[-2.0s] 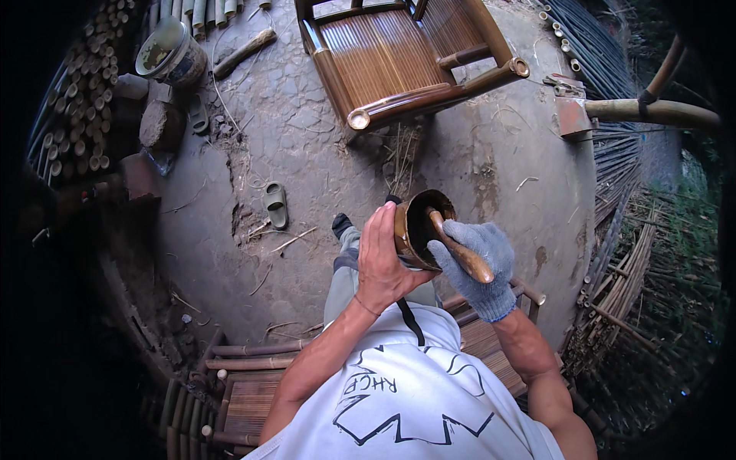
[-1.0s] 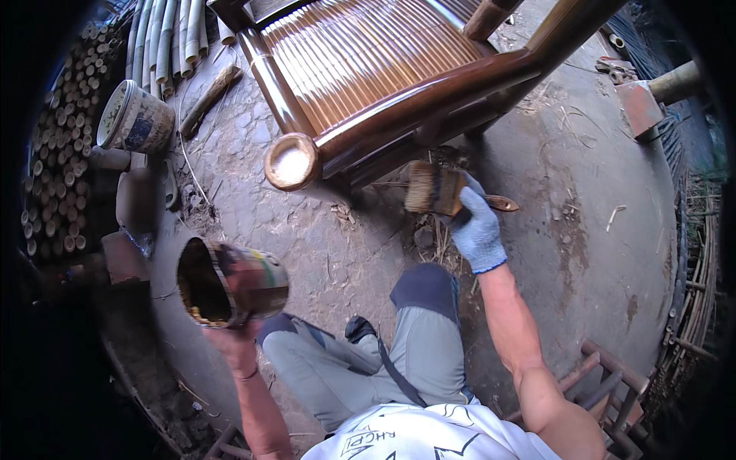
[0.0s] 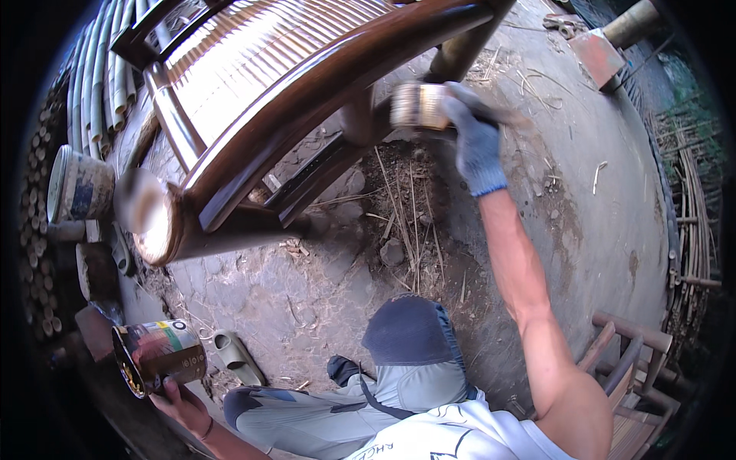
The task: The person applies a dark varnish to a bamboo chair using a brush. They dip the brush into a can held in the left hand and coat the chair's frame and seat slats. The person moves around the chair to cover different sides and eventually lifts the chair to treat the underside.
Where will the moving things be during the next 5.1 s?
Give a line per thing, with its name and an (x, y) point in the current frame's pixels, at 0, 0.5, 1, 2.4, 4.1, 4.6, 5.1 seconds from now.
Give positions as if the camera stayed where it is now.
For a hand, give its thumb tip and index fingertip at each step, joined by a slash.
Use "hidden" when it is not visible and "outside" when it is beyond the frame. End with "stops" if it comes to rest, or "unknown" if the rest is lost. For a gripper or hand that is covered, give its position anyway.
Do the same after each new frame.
varnish can: (159, 355) (159, 347) (170, 345) (153, 370) (178, 357) (166, 353) (163, 393)
wooden-handled paintbrush: (446, 109) (448, 116) (360, 195) (313, 175) (551, 4) (505, 69) (432, 128)
left hand: (165, 380)/(143, 365) (163, 375)/(141, 357) (179, 369)/(159, 351) (158, 400)/(135, 379) (186, 381)/(168, 363) (168, 383)/(157, 366) (162, 434)/(154, 411)
right hand: (449, 102)/(446, 87) (443, 99)/(438, 87) (364, 193)/(342, 177) (308, 190)/(294, 172) (542, 9)/outside (494, 76)/(497, 68) (423, 133)/(427, 119)

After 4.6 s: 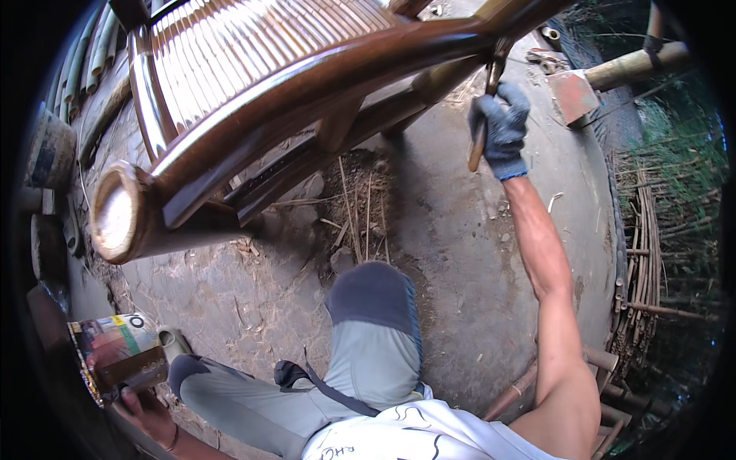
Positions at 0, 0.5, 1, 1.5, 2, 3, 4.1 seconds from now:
varnish can: (118, 356) (117, 400) (138, 438) (142, 451) (119, 398) (125, 408) (116, 449)
wooden-handled paintbrush: (489, 101) (399, 143) (334, 201) (308, 237) (329, 158) (211, 328) (183, 335)
left hand: (124, 391)/(109, 371) (123, 445)/(110, 419) outside/(130, 452) outside (132, 444)/(108, 417) (143, 434)/(124, 421) outside
right hand: (476, 105)/(481, 99) (390, 147)/(396, 133) (333, 198)/(331, 185) (299, 244)/(295, 215) (313, 163)/(318, 134) (220, 324)/(199, 329) (198, 331)/(159, 327)

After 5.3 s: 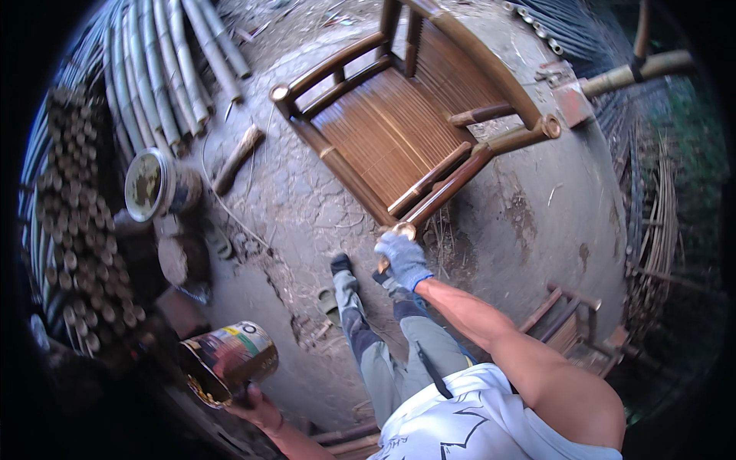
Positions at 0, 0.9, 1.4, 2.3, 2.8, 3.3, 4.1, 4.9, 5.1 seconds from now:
varnish can: (229, 362) (269, 264) (526, 368) (560, 414) (599, 384) (644, 305) (661, 288) (678, 260) (679, 258)
wooden-handled paintbrush: (391, 251) (417, 310) (546, 443) (574, 426) (594, 435) (572, 402) (579, 400) (545, 391) (528, 388)
bamboo armchair: (573, 333) (573, 333) (573, 333) (573, 333) (573, 333) (556, 357) (569, 359) (557, 335) (551, 331)
left hand: (252, 385)/(213, 370) (315, 313)/(270, 241) (502, 398)/(531, 348) (572, 403)/(566, 405) (602, 395)/(600, 370) (639, 322)/(641, 300) (662, 303)/(661, 276) (678, 272)/(677, 248) (678, 270)/(678, 247)
right hand: (390, 245)/(387, 240) (416, 315)/(417, 313) (533, 444)/(544, 445) (561, 440)/(561, 439) (594, 433)/(596, 434) (574, 399)/(573, 401) (579, 396)/(577, 401) (545, 386)/(540, 388) (534, 377)/(529, 377)

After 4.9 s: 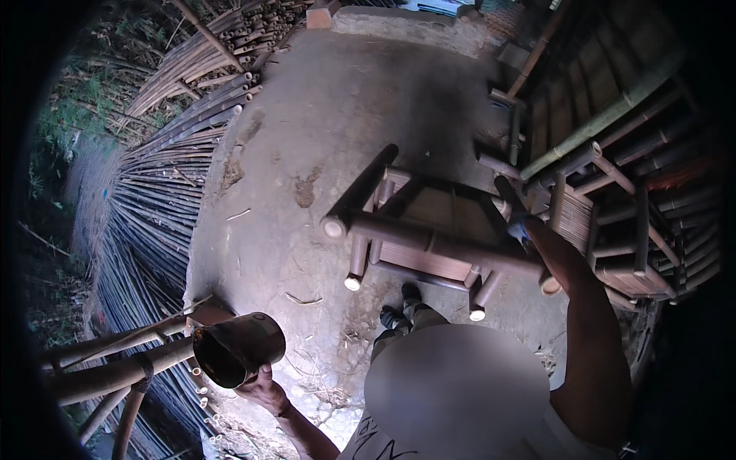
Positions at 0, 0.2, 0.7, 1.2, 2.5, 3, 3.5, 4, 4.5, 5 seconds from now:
varnish can: (239, 348) (233, 344) (214, 306) (216, 305) (312, 403) (329, 437) (333, 420) (336, 340) (326, 246) (347, 239)
wooden-handled paintbrush: (513, 221) (522, 265) (470, 338) (444, 362) outside outside (329, 446) (363, 378) (498, 276) (487, 315)
bamboo armchair: (435, 230) (435, 238) (421, 296) (408, 314) (411, 326) stops
left hand: (260, 361)/(233, 354) (254, 356)/(227, 348) (226, 325)/(204, 315) (218, 319)/(205, 305) (297, 419)/(321, 390) (312, 447)/(336, 422) (317, 432)/(346, 411) (331, 316)/(354, 333) (317, 274)/(332, 233) (335, 268)/(346, 239)
right hand: (510, 236)/(513, 235) (507, 266)/(509, 268) (467, 337)/(476, 334) (445, 362)/(451, 364) outside outside (328, 438)/(339, 442) (370, 390)/(378, 382) (501, 276)/(508, 274) (490, 316)/(494, 316)

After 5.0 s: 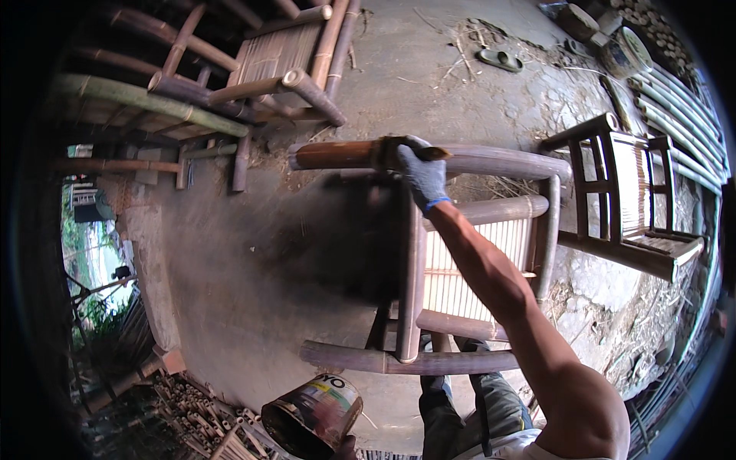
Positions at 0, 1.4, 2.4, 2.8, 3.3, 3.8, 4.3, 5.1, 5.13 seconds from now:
varnish can: (313, 417) (305, 408) (283, 429) (290, 427) (297, 429) (302, 430) (301, 431) (306, 421) (306, 424)
wooden-handled paintbrush: (405, 154) (539, 334) (428, 331) (515, 336) (410, 312) (413, 337) (429, 154) (564, 197) (554, 195)
left hand: (352, 427)/(315, 415) (318, 447)/(286, 419) outside/(271, 436) outside/(277, 432) (319, 449)/(300, 441) (320, 444)/(302, 445) (322, 442)/(301, 442) (336, 453)/(303, 432) (337, 456)/(302, 432)
right hand: (403, 149)/(405, 140) (536, 343)/(532, 330) (422, 331)/(423, 321) (515, 335)/(515, 331) (404, 313)/(402, 306) (407, 332)/(405, 325) (428, 155)/(427, 155) (554, 189)/(558, 175) (546, 188)/(549, 174)

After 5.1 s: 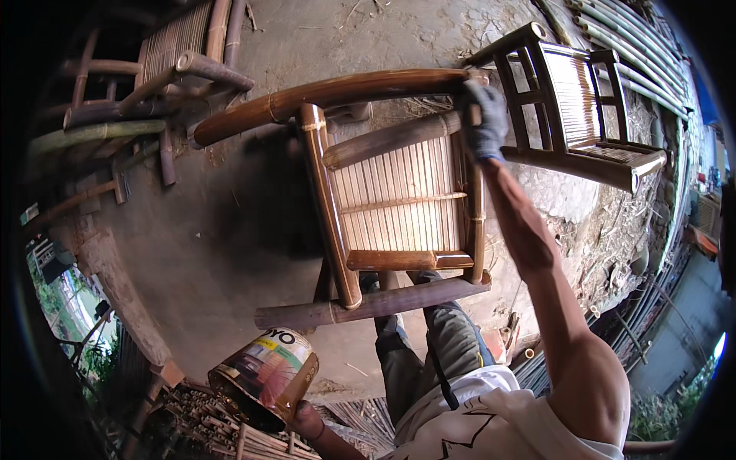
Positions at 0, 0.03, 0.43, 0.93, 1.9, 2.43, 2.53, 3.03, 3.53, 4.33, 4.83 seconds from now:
varnish can: (265, 378) (264, 380) (259, 385) (260, 388) (256, 382) (254, 390) (251, 391) (246, 393) (286, 397) (438, 373) (406, 378)
wooden-handled paintbrush: (473, 101) (460, 101) (354, 113) (358, 163) (444, 114) (334, 251) (347, 288) (383, 273) (390, 313) (469, 400) (476, 389)
left hand: (298, 405)/(267, 390) (300, 407)/(265, 390) (297, 417)/(257, 394) (300, 417)/(258, 398) (302, 415)/(255, 392) (288, 424)/(258, 399) (286, 420)/(254, 398) (280, 417)/(242, 393) (319, 420)/(277, 378) (442, 383)/(404, 363) (422, 392)/(382, 366)
right hand: (460, 95)/(462, 81) (449, 96)/(451, 81) (356, 116)/(351, 103) (357, 167)/(352, 157) (439, 112)/(442, 111) (333, 271)/(328, 268) (346, 296)/(342, 293) (379, 269)/(379, 266) (392, 316)/(393, 306) (446, 393)/(448, 384) (497, 398)/(494, 375)

